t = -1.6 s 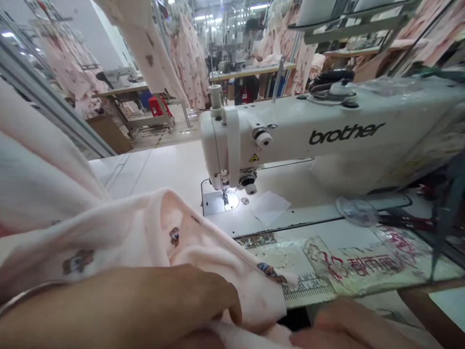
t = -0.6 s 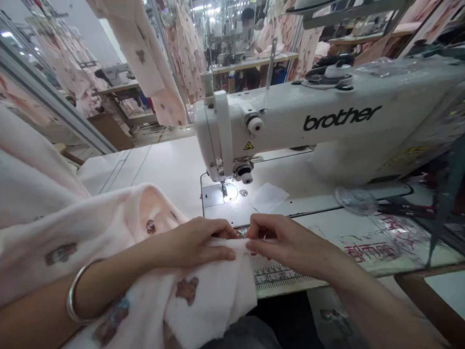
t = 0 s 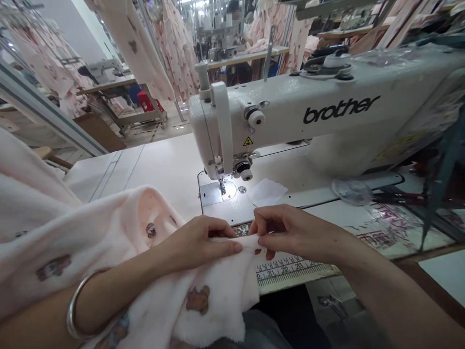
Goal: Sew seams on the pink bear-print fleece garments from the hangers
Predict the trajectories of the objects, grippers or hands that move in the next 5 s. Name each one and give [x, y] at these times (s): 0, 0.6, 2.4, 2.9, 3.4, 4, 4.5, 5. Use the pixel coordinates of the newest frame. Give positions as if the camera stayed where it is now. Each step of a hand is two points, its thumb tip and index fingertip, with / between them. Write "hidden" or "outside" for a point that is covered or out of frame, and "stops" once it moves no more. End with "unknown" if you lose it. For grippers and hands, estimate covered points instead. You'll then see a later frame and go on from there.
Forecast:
pink bear-print fleece garment: [105, 242] [105, 241] [102, 224] [97, 224] [102, 215] [112, 217] [118, 211] [105, 211]
pink bear-print fleece garment: [105, 242] [105, 241] [102, 224] [97, 224] [102, 215] [112, 217] [118, 211] [105, 211]
right hand: [259, 243]/[264, 243] [249, 236]/[254, 243] [226, 183]/[227, 183] unknown

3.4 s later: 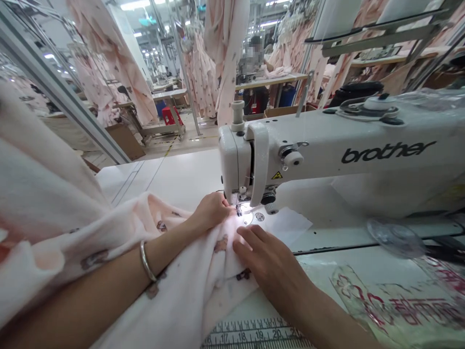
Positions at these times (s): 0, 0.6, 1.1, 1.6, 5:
pink bear-print fleece garment: [120, 233] [128, 234] [134, 227] [123, 227] hidden
pink bear-print fleece garment: [120, 233] [128, 234] [134, 227] [123, 227] hidden
right hand: [252, 252]/[235, 253] [251, 261]/[230, 250] [234, 251]/[225, 239] [232, 261]/[225, 243] unknown

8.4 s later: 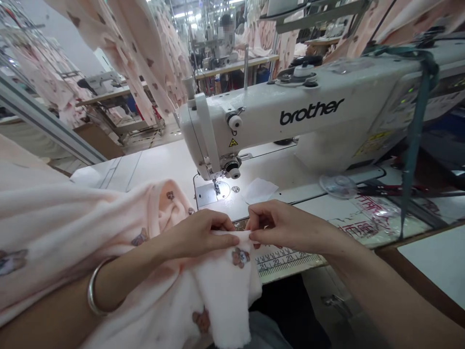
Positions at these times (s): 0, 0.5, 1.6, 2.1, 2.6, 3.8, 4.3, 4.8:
pink bear-print fleece garment: [116, 233] [113, 232] [110, 215] [105, 218] [99, 221] [105, 218] [112, 206] [46, 232]
left hand: [239, 240]/[233, 244] [233, 228]/[230, 233] [212, 193]/[212, 193] unknown
right hand: [253, 238]/[257, 237] [242, 224]/[247, 231] unknown

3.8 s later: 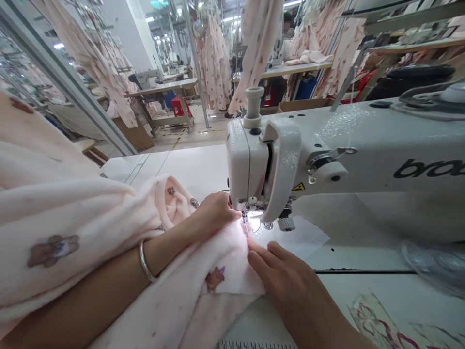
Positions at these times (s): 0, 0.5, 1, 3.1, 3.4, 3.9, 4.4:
pink bear-print fleece garment: [116, 233] [126, 220] [45, 257] hidden hidden hidden hidden
right hand: [273, 269]/[250, 266] [255, 260]/[243, 261] [228, 280]/[210, 252] unknown

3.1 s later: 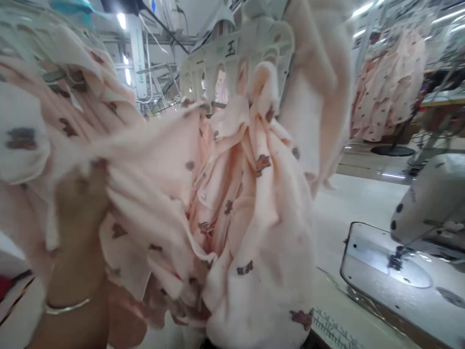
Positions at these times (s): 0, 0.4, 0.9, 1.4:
pink bear-print fleece garment: hidden [182, 195] [191, 195] [191, 221]

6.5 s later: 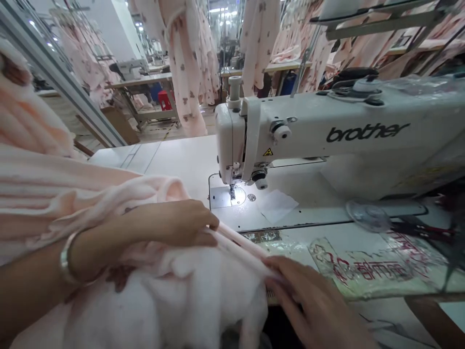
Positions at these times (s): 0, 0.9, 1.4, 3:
pink bear-print fleece garment: [124, 204] [134, 229] [140, 228] [131, 213]
left hand: [212, 241]/[205, 242] [262, 254]/[257, 234] [260, 245]/[249, 249] [228, 195]/[226, 193]
right hand: [279, 287]/[265, 271] [270, 246]/[277, 246] [276, 245]/[278, 242] unknown

